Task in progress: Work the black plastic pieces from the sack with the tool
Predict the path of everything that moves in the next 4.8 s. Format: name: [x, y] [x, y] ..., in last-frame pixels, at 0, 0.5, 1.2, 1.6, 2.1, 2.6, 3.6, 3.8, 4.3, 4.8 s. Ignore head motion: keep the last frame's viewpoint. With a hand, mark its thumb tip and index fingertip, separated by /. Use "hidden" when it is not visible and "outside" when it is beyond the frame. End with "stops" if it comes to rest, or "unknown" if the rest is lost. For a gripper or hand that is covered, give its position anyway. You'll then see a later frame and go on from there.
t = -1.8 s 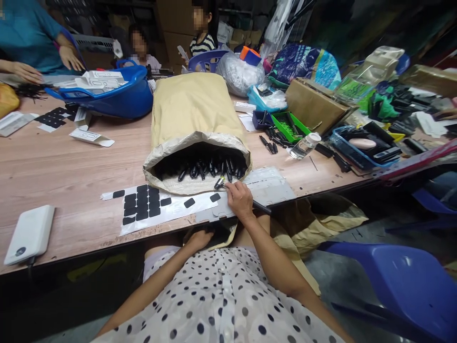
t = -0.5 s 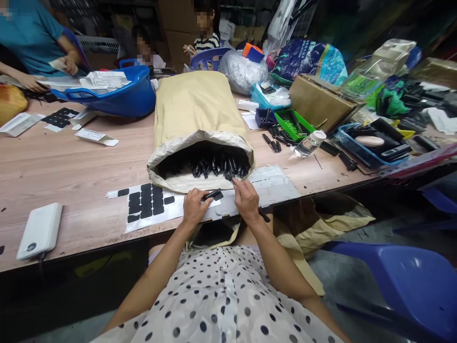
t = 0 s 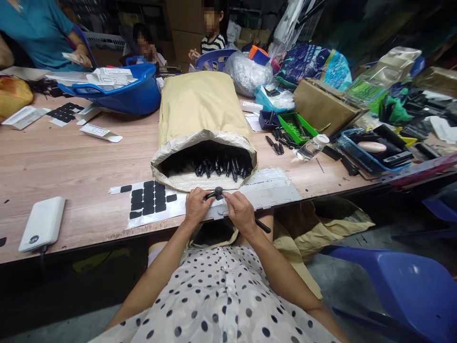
small hammer with black handle: [239, 206] [236, 206] [244, 195] [245, 196] [244, 194] [244, 196] [243, 203] [242, 206] [241, 202] [245, 195]
black plastic piece: [211, 195] [210, 195] [213, 192] [224, 235] hidden hidden hidden hidden hidden hidden
left hand: [211, 197]/[213, 194] [212, 197]/[211, 194] [207, 196]/[210, 197] [219, 235]/[220, 237] [227, 232]/[223, 237] [189, 170]/[186, 169] [211, 197]/[212, 194] stops
right hand: [229, 197]/[220, 191] [224, 197]/[216, 192] [234, 188]/[230, 184] [233, 189]/[229, 184] [233, 188]/[229, 184] [232, 188]/[229, 184] [232, 192]/[225, 186] [230, 194]/[223, 189] [229, 191]/[222, 187] [233, 187]/[228, 183]

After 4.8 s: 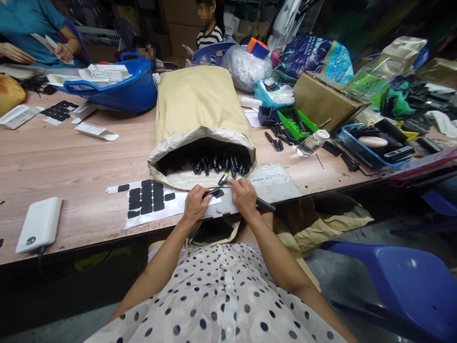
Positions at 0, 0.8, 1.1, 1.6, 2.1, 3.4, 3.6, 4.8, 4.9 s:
small hammer with black handle: [243, 192] [242, 191] [242, 192] [242, 191] [242, 191] [243, 196] [234, 199] stops
black plastic piece: hidden hidden hidden [195, 168] [196, 166] [208, 189] stops
left hand: [208, 195]/[211, 193] [215, 232]/[218, 228] [222, 203]/[221, 208] [195, 174]/[192, 172] [193, 173]/[193, 170] [203, 195]/[206, 191] stops
right hand: [232, 185]/[227, 181] [230, 185]/[226, 181] [230, 185]/[227, 181] [230, 185]/[226, 181] [230, 184]/[226, 181] [233, 185]/[227, 178] [224, 190]/[216, 183] stops

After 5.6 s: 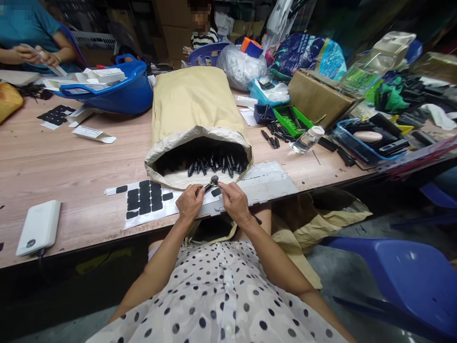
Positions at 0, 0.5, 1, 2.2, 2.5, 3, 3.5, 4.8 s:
small hammer with black handle: [233, 198] [234, 198] [232, 198] [239, 191] stops
left hand: [201, 188]/[203, 187] [204, 192]/[205, 188] [205, 192]/[206, 189] [201, 194]/[205, 189] [201, 193]/[206, 188] [202, 194]/[205, 189] [205, 197]/[206, 190] [201, 181]/[200, 180]
right hand: [223, 189]/[214, 182] [224, 188]/[215, 182] [221, 190]/[212, 183] [230, 185]/[221, 178] [230, 185]/[222, 178] [229, 185]/[221, 178] [229, 184]/[221, 179] [231, 183]/[227, 179]

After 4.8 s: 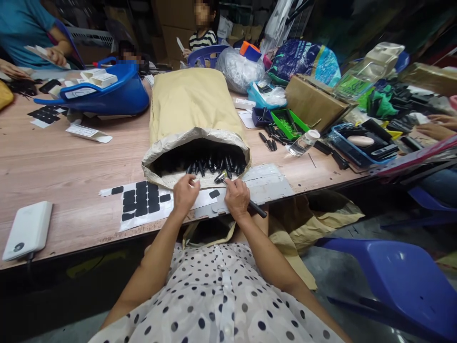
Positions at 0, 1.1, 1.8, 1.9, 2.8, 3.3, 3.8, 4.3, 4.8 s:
small hammer with black handle: [239, 193] [240, 194] [239, 193] [239, 193] [239, 193] [240, 195] [233, 200] [235, 199] [237, 200]
left hand: [198, 182]/[198, 181] [205, 198]/[206, 193] [201, 194]/[203, 191] [202, 195]/[203, 194] [203, 191]/[198, 187] [201, 195]/[203, 193] stops
right hand: [229, 185]/[224, 181] [230, 186]/[225, 180] [230, 186]/[225, 180] [230, 186]/[225, 180] [228, 185]/[224, 180] [231, 185]/[224, 179] [223, 192]/[216, 187] [225, 191]/[217, 186] [226, 190]/[220, 186]

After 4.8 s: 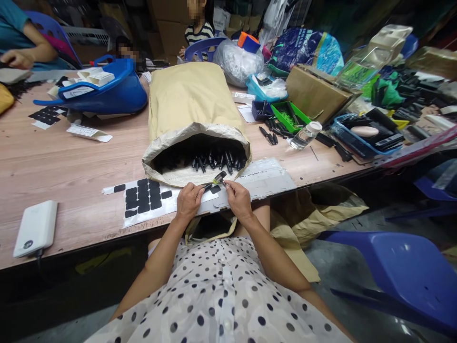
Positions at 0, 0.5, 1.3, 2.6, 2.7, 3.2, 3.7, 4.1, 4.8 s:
small hammer with black handle: [238, 195] [235, 198] [232, 199] [236, 202] [237, 201] [232, 201] [235, 200] [233, 201] [232, 203]
right hand: [227, 186]/[221, 182] [225, 189]/[217, 185] [222, 191]/[212, 185] [226, 192]/[218, 188] [227, 191]/[218, 187] [221, 192]/[212, 187] [225, 191]/[216, 186] [221, 192]/[213, 187] [220, 192]/[211, 188]

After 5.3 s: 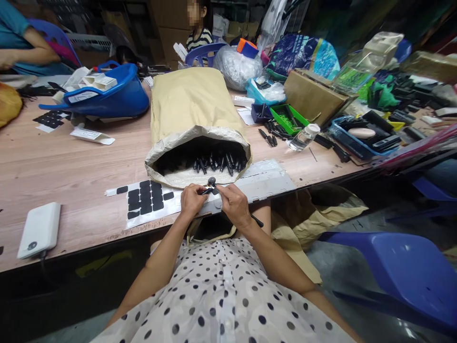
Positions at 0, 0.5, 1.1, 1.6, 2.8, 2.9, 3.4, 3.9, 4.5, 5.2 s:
small hammer with black handle: [233, 201] [239, 195] [239, 192] [240, 191] [239, 193] [239, 192] [239, 193] [239, 193] [237, 196] [231, 203]
black plastic piece: hidden hidden hidden hidden hidden hidden [197, 167] [194, 178] [208, 189] [206, 190]
left hand: [205, 196]/[207, 191] [205, 194]/[206, 191] [203, 196]/[206, 190] [203, 194]/[205, 190] [217, 229]/[216, 235] [216, 224]/[214, 232] [204, 178]/[203, 180] [194, 182]/[193, 179] [205, 194]/[206, 190] [207, 193]/[208, 192]
right hand: [222, 192]/[212, 186] [228, 185]/[220, 181] [229, 185]/[223, 182] [230, 186]/[224, 183] [228, 186]/[224, 182] [228, 186]/[224, 182] [229, 186]/[224, 182] [229, 186]/[224, 182] [227, 187]/[220, 181] [219, 194]/[210, 188]

